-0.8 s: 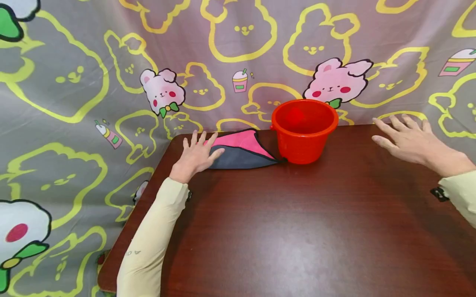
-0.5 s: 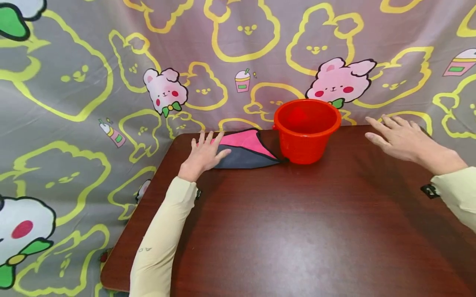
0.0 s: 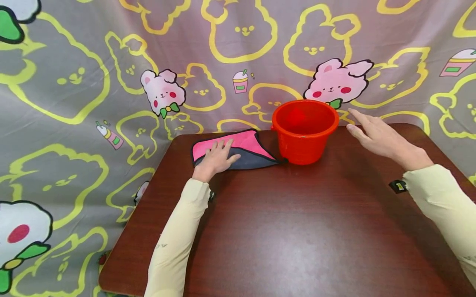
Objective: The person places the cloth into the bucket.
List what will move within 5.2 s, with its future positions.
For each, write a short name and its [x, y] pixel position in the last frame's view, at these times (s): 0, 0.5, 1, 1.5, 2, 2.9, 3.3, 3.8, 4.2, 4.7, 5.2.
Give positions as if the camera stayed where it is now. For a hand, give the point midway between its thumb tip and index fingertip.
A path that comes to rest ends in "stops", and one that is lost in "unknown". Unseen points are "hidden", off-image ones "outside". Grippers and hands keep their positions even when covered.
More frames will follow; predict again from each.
pink and gray cloth: [234, 151] [234, 151] [233, 151] [232, 155] [236, 157] [237, 147] [243, 134] [251, 119] [263, 102] [285, 93] [310, 92]
left hand: [236, 147] [245, 158] [242, 163] [238, 164] [233, 154] [227, 122] [227, 108] [239, 92] [246, 73] [270, 63] [293, 72]
right hand: [347, 118] [339, 117] [334, 119] stops

